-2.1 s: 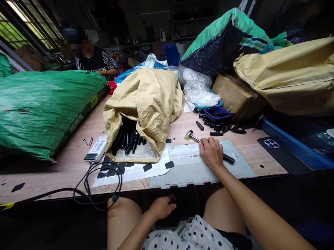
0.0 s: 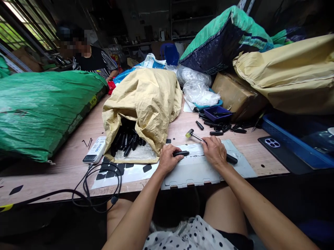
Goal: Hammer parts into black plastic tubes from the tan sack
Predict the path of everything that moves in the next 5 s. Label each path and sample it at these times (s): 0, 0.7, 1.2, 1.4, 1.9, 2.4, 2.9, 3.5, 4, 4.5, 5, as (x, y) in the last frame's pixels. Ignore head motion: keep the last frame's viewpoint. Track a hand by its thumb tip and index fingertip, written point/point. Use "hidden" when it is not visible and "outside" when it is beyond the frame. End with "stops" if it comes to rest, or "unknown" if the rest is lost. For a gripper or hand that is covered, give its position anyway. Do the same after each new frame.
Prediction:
small hammer with yellow tip and black grip: (210, 146) (204, 163) (209, 161) (213, 149) (208, 145) stops
black plastic tube: (181, 153) (180, 153) (180, 154) (180, 154) (181, 154) (180, 153) (180, 152) (183, 153) (186, 154) (196, 197) hidden
left hand: (182, 156)/(181, 152) (182, 157)/(181, 153) (182, 156)/(181, 152) (181, 156)/(180, 152) (182, 157)/(181, 152) (182, 156)/(182, 152) (182, 154)/(182, 152) (183, 154)/(184, 152) (182, 155)/(184, 153) (193, 198)/(195, 191) unknown
right hand: (203, 141)/(201, 140) (199, 160)/(192, 152) (205, 158)/(199, 150) (204, 144)/(202, 140) (200, 142)/(200, 139) (199, 141)/(200, 141) (199, 142)/(199, 139) (184, 156)/(187, 155) (184, 158)/(187, 156) (191, 160)/(186, 153) (190, 159)/(187, 155)

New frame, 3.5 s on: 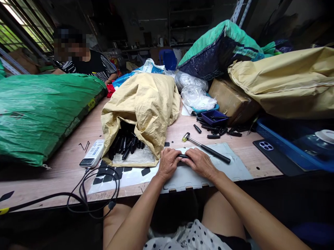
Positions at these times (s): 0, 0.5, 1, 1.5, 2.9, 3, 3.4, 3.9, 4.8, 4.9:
small hammer with yellow tip and black grip: (206, 148) (206, 148) (206, 148) (206, 148) (206, 149) (207, 148) (209, 154) (203, 166) (209, 149) (208, 149)
black plastic tube: (182, 156) (185, 157) (195, 200) hidden hidden hidden hidden hidden hidden hidden
left hand: (182, 157)/(183, 156) (181, 158)/(183, 156) (192, 202)/(194, 194) unknown
right hand: (183, 159)/(186, 159) (183, 161)/(186, 160) (189, 164)/(185, 156) (189, 162)/(186, 158) (200, 147)/(201, 144) (201, 146)/(202, 144) (204, 151)/(200, 148) (201, 163)/(192, 156) (203, 145)/(201, 142) (203, 146)/(201, 142)

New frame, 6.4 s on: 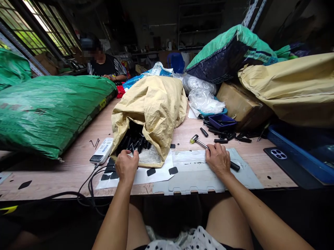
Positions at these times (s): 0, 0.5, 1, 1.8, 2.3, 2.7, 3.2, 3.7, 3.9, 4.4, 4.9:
small hammer with yellow tip and black grip: (214, 153) (215, 153) (215, 154) (209, 167) (205, 170) (212, 168) (213, 153) stops
black plastic tube: (133, 150) (167, 160) (185, 159) (185, 159) (184, 158) (185, 159) (186, 159) (184, 158) (190, 170) (179, 206) hidden
left hand: (136, 152)/(133, 153) (165, 161)/(164, 158) (185, 161)/(184, 157) (185, 161)/(184, 158) (184, 161)/(183, 159) (185, 161)/(184, 158) (185, 162)/(184, 156) (184, 161)/(184, 157) (190, 175)/(191, 172) (183, 226)/(188, 212) outside/(283, 218)
right hand: (208, 150)/(208, 148) (208, 150)/(208, 148) (208, 149)/(208, 147) (206, 165)/(200, 159) (203, 168)/(196, 160) (209, 167)/(203, 158) (206, 149)/(205, 145) (206, 149)/(206, 147) stops

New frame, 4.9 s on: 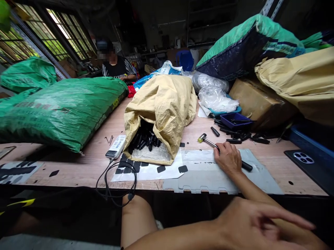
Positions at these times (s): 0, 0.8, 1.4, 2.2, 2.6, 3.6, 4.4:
black plastic tube: hidden (150, 139) (195, 159) stops
left hand: outside/(307, 226) (153, 137)/(151, 137) (197, 161)/(197, 159) (193, 160)/(192, 157) stops

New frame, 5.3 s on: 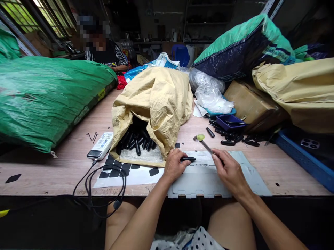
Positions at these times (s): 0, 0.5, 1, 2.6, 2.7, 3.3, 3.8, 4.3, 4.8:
small hammer with yellow tip and black grip: (219, 159) (210, 174) (219, 169) (219, 155) stops
black plastic tube: (188, 159) (186, 159) (187, 159) (176, 209) hidden hidden hidden hidden hidden
black plastic tube: hidden hidden hidden hidden hidden (136, 148) (190, 163) (188, 158) (188, 159)
left hand: (189, 161)/(188, 158) (187, 161)/(188, 160) (187, 161)/(188, 159) (179, 220)/(181, 210) (183, 244)/(186, 235) (139, 149)/(135, 152) (192, 166)/(190, 163) (189, 162)/(187, 158) (188, 161)/(187, 158)
right hand: (214, 156)/(210, 150) (209, 173)/(199, 162) (216, 168)/(210, 157) (210, 149)/(210, 146) stops

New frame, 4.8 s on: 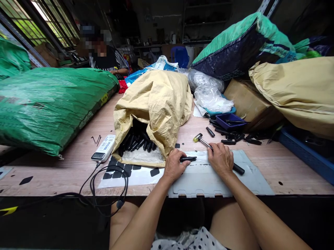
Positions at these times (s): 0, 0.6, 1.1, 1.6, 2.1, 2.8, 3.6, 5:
small hammer with yellow tip and black grip: (218, 154) (218, 154) (218, 154) (218, 154) (218, 153) (217, 153) (218, 154) (208, 170)
right hand: (210, 148)/(210, 145) (210, 148)/(210, 146) (203, 145)/(206, 145) (205, 145)/(205, 143) (205, 145)/(205, 143) (205, 145)/(205, 143) (206, 145)/(205, 143) (199, 164)/(191, 157)

